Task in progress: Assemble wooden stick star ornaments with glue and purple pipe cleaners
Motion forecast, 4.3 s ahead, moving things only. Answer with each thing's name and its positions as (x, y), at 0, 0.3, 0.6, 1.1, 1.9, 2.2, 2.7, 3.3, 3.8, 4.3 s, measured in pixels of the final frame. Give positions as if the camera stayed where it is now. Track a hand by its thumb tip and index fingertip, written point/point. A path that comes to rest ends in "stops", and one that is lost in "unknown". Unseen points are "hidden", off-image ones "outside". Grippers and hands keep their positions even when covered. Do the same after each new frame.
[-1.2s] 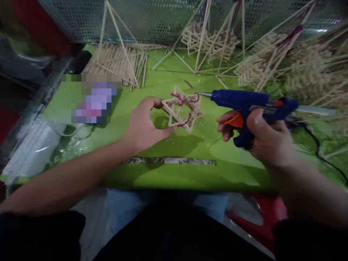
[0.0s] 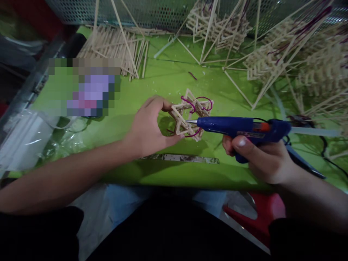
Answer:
wooden stick star with purple pipe cleaners: (190, 113) (190, 113) (191, 112) (189, 110) (187, 108) (186, 107) (186, 107) (187, 108) (189, 111) (191, 112)
left hand: (182, 134)/(168, 113) (181, 133)/(168, 113) (182, 132)/(169, 113) (184, 131)/(166, 112) (185, 129)/(164, 110) (186, 129)/(164, 109) (189, 129)/(164, 108) (188, 131)/(164, 110) (181, 131)/(166, 112) (177, 132)/(168, 113)
right hand: (227, 138)/(228, 150) (225, 139)/(228, 150) (224, 140)/(229, 151) (229, 138)/(232, 151) (229, 141)/(232, 150) (229, 141)/(231, 146) (227, 140)/(232, 148) (232, 138)/(234, 149) (231, 139)/(236, 152) (232, 139)/(236, 152)

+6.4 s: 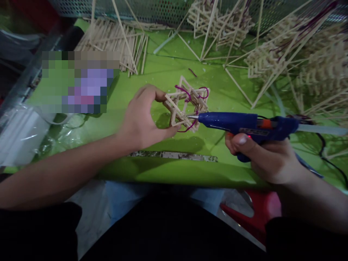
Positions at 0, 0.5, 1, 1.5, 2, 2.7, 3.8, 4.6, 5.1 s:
wooden stick star with purple pipe cleaners: (186, 104) (185, 102) (184, 100) (182, 88) (166, 64) (170, 46) (170, 45) (170, 49) (173, 45)
blue hot glue gun: (247, 127) (248, 126) (254, 128) (274, 83) (246, 89) (224, 94) stops
left hand: (182, 127)/(162, 106) (184, 125)/(163, 105) (187, 125)/(162, 103) (172, 112)/(156, 96) (165, 90)/(143, 76) (148, 80)/(135, 55) (140, 75)/(132, 55) (148, 86)/(135, 58) (149, 82)/(134, 57)
right hand: (227, 135)/(231, 146) (228, 135)/(232, 148) (234, 138)/(226, 144) (269, 74)/(252, 98) unknown

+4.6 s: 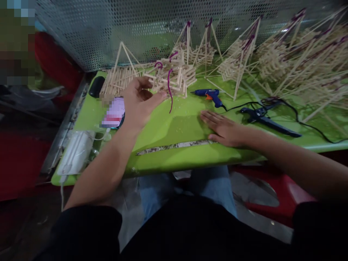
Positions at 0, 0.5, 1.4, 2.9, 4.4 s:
wooden stick star with purple pipe cleaners: (172, 77) (173, 75) (181, 83) (158, 63) (165, 79)
left hand: (165, 97)/(150, 86) (165, 95)/(150, 85) (173, 103)/(158, 89) (152, 84)/(136, 76) (164, 93)/(148, 87)

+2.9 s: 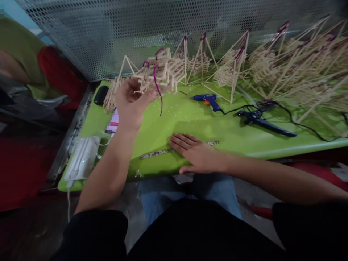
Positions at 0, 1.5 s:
wooden stick star with purple pipe cleaners: (160, 74) (166, 87)
left hand: (155, 93)/(140, 85) (166, 100)/(150, 95)
right hand: (177, 174)/(167, 140) (188, 134)/(188, 136)

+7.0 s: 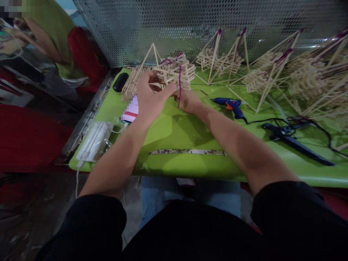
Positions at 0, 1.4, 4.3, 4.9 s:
left hand: (177, 82)/(160, 74) (178, 81)/(161, 75) (182, 90)/(165, 79) (180, 88)/(164, 78)

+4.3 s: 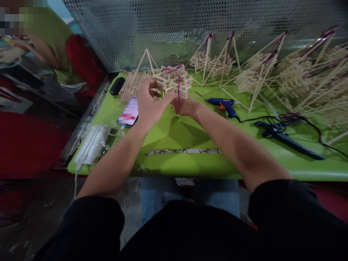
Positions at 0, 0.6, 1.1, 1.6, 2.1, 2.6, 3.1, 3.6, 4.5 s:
wooden stick star with purple pipe cleaners: (173, 80) (172, 80) (174, 78) (177, 81) (181, 83) (177, 82) (184, 84) (178, 81) (184, 84)
left hand: (175, 92)/(159, 82) (173, 90)/(158, 81) (176, 90)/(160, 80) (179, 92)/(162, 82) (182, 96)/(165, 84) (178, 92)/(161, 85) (182, 96)/(165, 87) (178, 93)/(160, 84) (183, 96)/(166, 87)

